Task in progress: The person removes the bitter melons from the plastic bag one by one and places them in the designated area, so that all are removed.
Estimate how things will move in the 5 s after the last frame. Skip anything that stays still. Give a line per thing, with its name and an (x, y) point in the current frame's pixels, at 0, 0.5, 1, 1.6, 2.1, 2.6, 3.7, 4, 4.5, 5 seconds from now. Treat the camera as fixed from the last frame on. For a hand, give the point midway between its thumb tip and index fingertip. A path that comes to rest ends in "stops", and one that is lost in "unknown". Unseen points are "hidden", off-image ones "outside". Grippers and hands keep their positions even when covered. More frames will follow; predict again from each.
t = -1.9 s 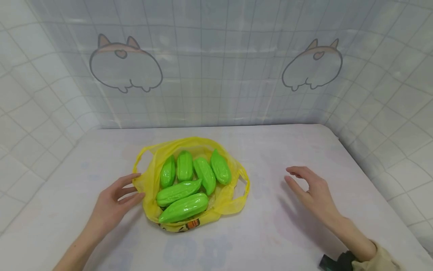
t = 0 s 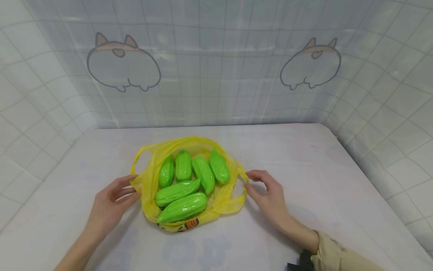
green bitter melon: (219, 167) (219, 167) (219, 167) (218, 165) (218, 165) (220, 166) (229, 168) (231, 168) (236, 168) (242, 167)
right hand: (241, 182) (228, 181) (220, 179) (216, 176) (218, 175) (222, 174) (236, 172) (238, 172) (244, 171) (253, 169)

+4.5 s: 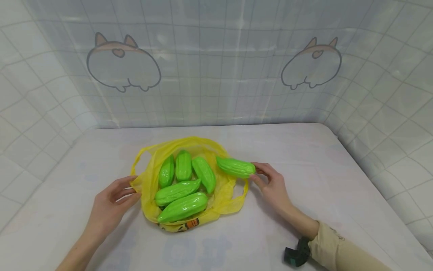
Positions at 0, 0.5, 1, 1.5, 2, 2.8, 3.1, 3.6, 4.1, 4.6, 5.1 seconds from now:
green bitter melon: (236, 168) (242, 167) (251, 165) (259, 163) stops
right hand: (244, 171) (253, 169) (262, 166) (271, 163) (275, 162) (274, 162) (273, 162) (273, 163) (274, 163) (277, 161) (280, 160)

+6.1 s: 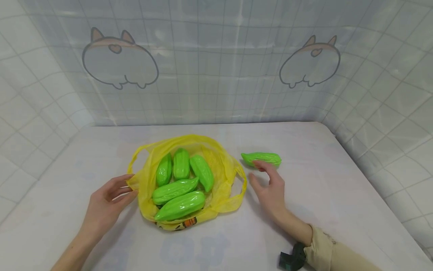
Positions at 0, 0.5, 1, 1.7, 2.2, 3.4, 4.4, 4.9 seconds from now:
green bitter melon: (202, 172) (202, 172) (202, 172) (202, 172) (202, 170) (202, 168) (210, 166) (212, 170)
right hand: (246, 170) (234, 174) (220, 178) (205, 182) (200, 183) (207, 180) (218, 174) (222, 176)

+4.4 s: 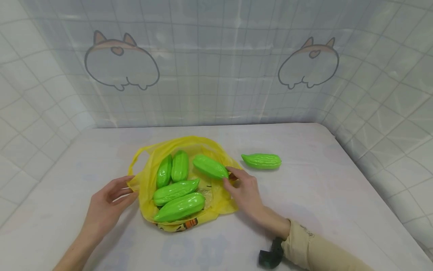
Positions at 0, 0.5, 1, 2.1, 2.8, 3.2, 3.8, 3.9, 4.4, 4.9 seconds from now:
green bitter melon: (210, 167) (212, 171) (221, 173) (252, 171) (262, 175) (266, 176) stops
right hand: (218, 175) (222, 177) (232, 179) (265, 178) (275, 179) (279, 177) stops

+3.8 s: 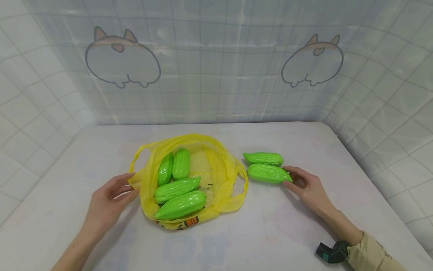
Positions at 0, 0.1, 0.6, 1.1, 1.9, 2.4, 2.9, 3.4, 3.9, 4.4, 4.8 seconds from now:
right hand: (278, 177) (278, 177) (278, 175) (278, 175) (279, 175) (282, 173) (271, 178) (255, 184) (237, 193) (217, 198) (203, 201)

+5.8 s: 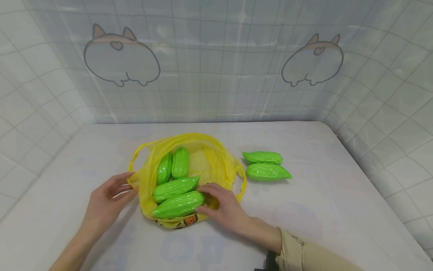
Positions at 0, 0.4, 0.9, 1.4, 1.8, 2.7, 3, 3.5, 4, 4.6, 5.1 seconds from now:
green bitter melon: (180, 205) (183, 203) (188, 200) (201, 196) (215, 193) (240, 189) (245, 189) (262, 188) (269, 187) stops
right hand: (189, 203) (193, 200) (198, 199) (213, 196) (228, 194) (251, 192) (258, 193) (274, 192) (282, 193) (285, 193) (284, 190)

